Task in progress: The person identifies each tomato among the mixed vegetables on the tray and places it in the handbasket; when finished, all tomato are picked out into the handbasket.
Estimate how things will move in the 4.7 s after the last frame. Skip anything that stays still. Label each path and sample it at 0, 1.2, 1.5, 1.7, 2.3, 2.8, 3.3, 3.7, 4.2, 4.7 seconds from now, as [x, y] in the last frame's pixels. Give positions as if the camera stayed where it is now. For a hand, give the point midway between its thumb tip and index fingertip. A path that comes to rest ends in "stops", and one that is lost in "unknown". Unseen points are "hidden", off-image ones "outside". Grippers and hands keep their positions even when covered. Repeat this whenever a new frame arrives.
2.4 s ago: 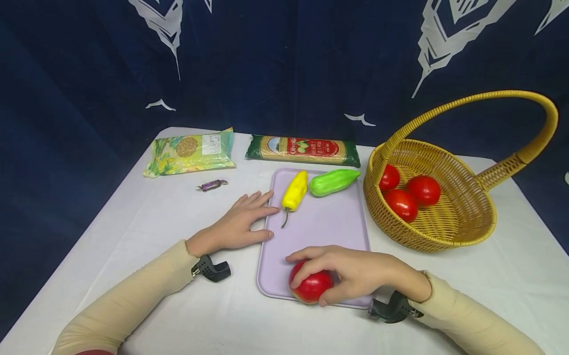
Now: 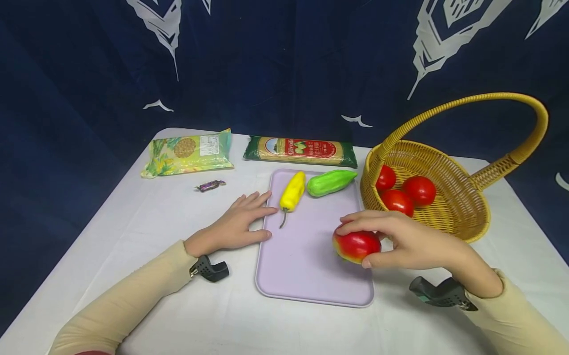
red tomato with yellow patch: [357, 244] [435, 198] [440, 200] [442, 202] [437, 206] [433, 207] [431, 206] [432, 206] [428, 210] [428, 210]
right hand: [356, 249] [436, 196] [440, 197] [441, 199] [438, 203] [433, 203] [430, 202] [429, 203] [425, 210] [425, 210]

